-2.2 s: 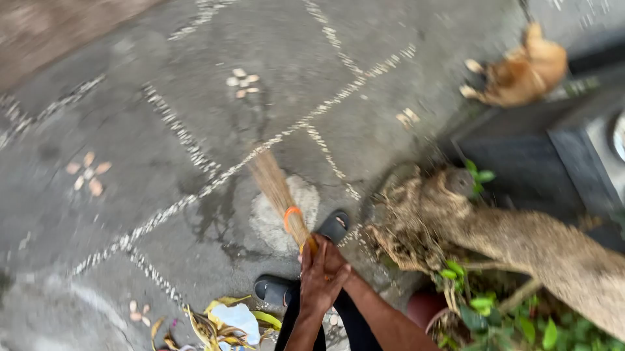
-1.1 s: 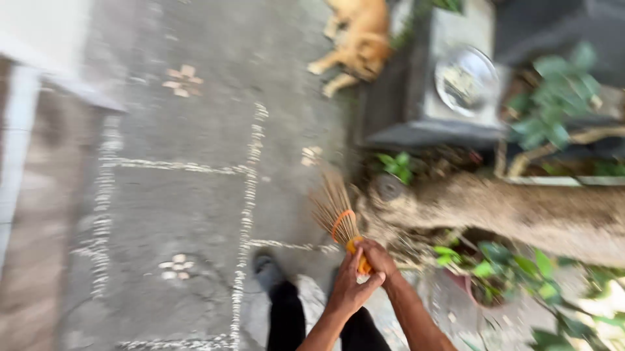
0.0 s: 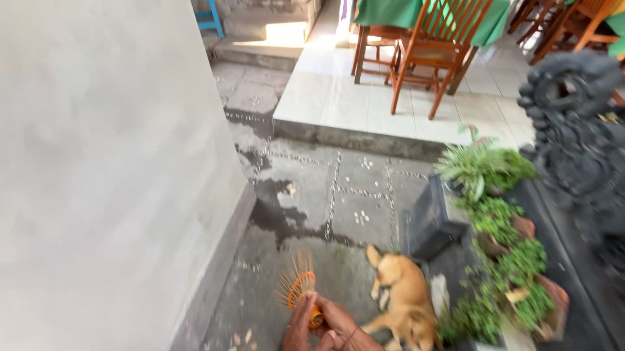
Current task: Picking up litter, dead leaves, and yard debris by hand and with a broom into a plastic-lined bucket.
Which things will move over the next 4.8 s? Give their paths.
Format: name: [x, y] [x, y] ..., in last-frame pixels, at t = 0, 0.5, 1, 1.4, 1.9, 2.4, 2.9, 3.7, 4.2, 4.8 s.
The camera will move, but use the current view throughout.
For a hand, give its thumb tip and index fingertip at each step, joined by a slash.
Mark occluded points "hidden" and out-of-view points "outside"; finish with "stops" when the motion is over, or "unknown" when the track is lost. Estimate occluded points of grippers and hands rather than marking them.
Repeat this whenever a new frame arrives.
stick broom with orange handle: [304, 292] [286, 169] [288, 95] [244, 59] [208, 34] [142, 13] outside outside outside [25, 7]
left hand: [329, 331]/[311, 297] [299, 167]/[292, 145] [297, 78]/[291, 70] [253, 39]/[248, 39] [213, 16]/[208, 11] outside outside outside outside outside
right hand: [313, 295]/[304, 302] [299, 157]/[291, 161] [296, 87]/[290, 91] [252, 52]/[249, 55] [214, 29]/[211, 32] [144, 5]/[143, 9] outside outside outside outside

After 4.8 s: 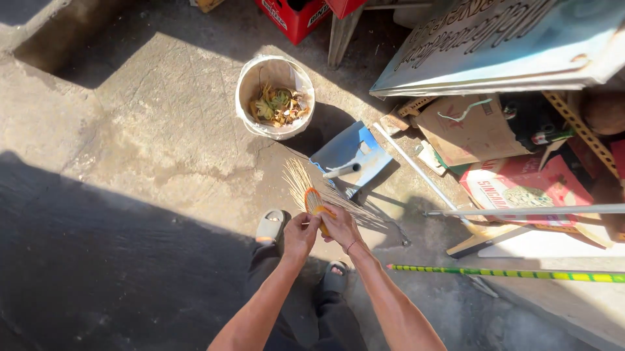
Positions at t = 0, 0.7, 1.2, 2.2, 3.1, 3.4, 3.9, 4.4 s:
stick broom with orange handle: [312, 200] [312, 149] [300, 151] [507, 292] [507, 292] [507, 292] hidden hidden
white plastic-lined bucket: [275, 98] [275, 98] [269, 105] [334, 269] outside outside outside outside
left hand: [317, 219]/[315, 221] [285, 140]/[283, 147] [270, 145]/[273, 147] [307, 292]/[297, 287] outside outside outside outside
right hand: [319, 212]/[320, 207] [319, 135]/[324, 138] [299, 148]/[308, 144] [470, 281]/[489, 277] outside outside outside outside

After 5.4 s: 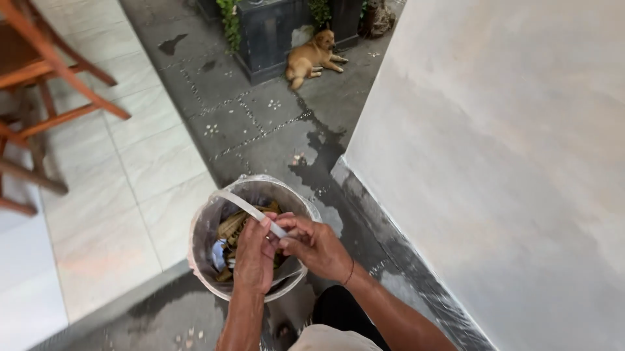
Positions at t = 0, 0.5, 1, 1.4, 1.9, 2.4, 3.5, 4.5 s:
white plastic-lined bucket: [254, 241] [278, 74] [316, 10] outside outside outside outside outside
left hand: [264, 218]/[273, 213] [281, 34]/[283, 39] outside outside outside outside outside outside
right hand: [284, 241]/[277, 222] [285, 52]/[284, 43] outside outside outside outside outside outside

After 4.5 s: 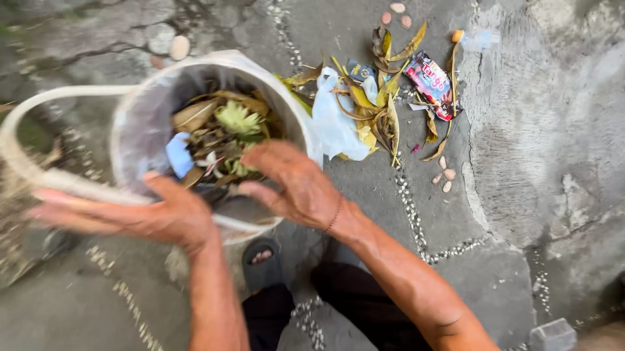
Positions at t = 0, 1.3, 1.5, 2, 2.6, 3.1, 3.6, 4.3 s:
white plastic-lined bucket: [213, 144] [177, 95] [177, 95] [172, 103] [199, 92] [201, 89] [206, 96] [208, 93]
pale blue plastic bag: [338, 119] [329, 115] [312, 111] [191, 80] [210, 77] stops
long green leaf with a dry leaf: [296, 90] [296, 90] [296, 90] [296, 90] [332, 91] [328, 68] [267, 61] [226, 97]
left hand: [146, 172]/[68, 187] [111, 125]/[80, 101] [250, 137]/[236, 123] [271, 136]/[270, 119] [298, 144]/[287, 120] [303, 134]/[291, 106] [275, 108]/[234, 75] [314, 117]/[300, 84]
right hand: [248, 188]/[250, 157] [320, 121]/[319, 111] [321, 81]/[307, 80] [204, 114]/[181, 97] [294, 111]/[297, 92] [323, 81]/[323, 85] [277, 68]/[271, 54] [366, 7]/[357, 22]

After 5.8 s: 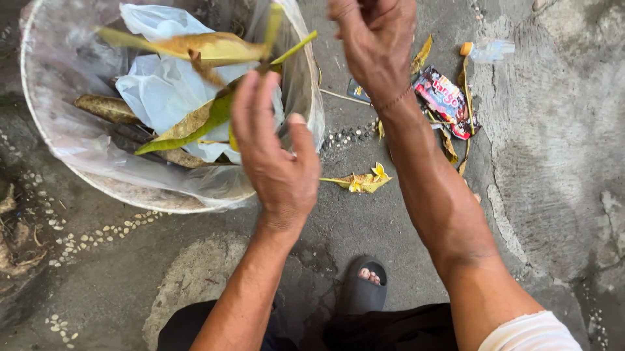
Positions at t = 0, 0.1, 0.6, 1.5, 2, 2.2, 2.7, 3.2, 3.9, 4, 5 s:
white plastic-lined bucket: [171, 98] [168, 95] [183, 83] [171, 102] [174, 112] [174, 112] [173, 104] [182, 99] [243, 97] [248, 99] [307, 106]
bunch of yellow-brown spotted leaves: [220, 49] [245, 106] stops
narrow yellow-green leaf: hidden hidden hidden [338, 53] [242, 51] [257, 119] stops
yellow leaf with frangipani flower: [363, 181] [363, 181] [363, 181] [363, 181] [363, 181] [363, 181] [363, 181] [363, 181] [363, 181] [363, 181] [468, 90]
left hand: [290, 116]/[268, 75] [309, 120]/[291, 78] [323, 124]/[311, 88] [317, 130]/[297, 91] [247, 116]/[198, 89] [264, 122]/[226, 92] [318, 147]/[302, 133] [305, 143]/[302, 139] [343, 151]/[340, 159] [346, 155]/[343, 162] [403, 173]/[397, 157]
right hand: [327, 0]/[322, 3] [328, 21]/[325, 22] [313, 111]/[313, 96] [356, 76]/[360, 73] [260, 68]/[261, 56] [290, 41]/[298, 43] [300, 118]/[302, 109] [295, 138]/[296, 126] unknown

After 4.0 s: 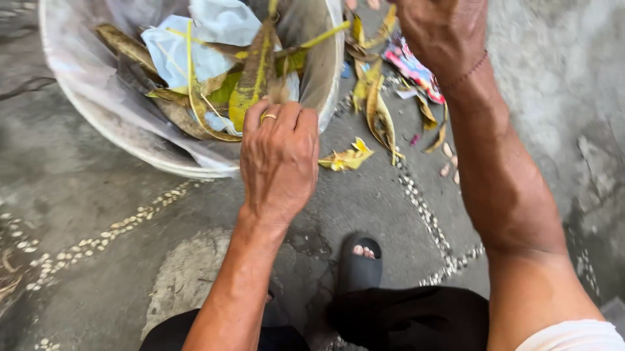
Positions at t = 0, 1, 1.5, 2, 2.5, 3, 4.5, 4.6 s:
white plastic-lined bucket: [191, 66] [255, 65] [249, 61] [254, 55] [262, 58] [270, 44] [271, 29] [271, 29]
yellow leaf with frangipani flower: [344, 158] [436, 33] [287, 99] stops
long curled yellow-brown leaves: [380, 117] [380, 117] [380, 117] [365, 113] [410, 11] [245, 4] stops
bunch of withered brown and yellow leaves: [365, 41] [365, 41] [365, 41] [365, 41] [365, 41] [365, 41] [349, 46] [349, 46]
left hand: [311, 119]/[309, 126] [372, 129]/[363, 112] [367, 130]/[356, 88] [366, 132]/[357, 98] [360, 118]/[347, 81] [354, 129]/[357, 114] [365, 116]/[368, 98] [366, 115]/[369, 98]

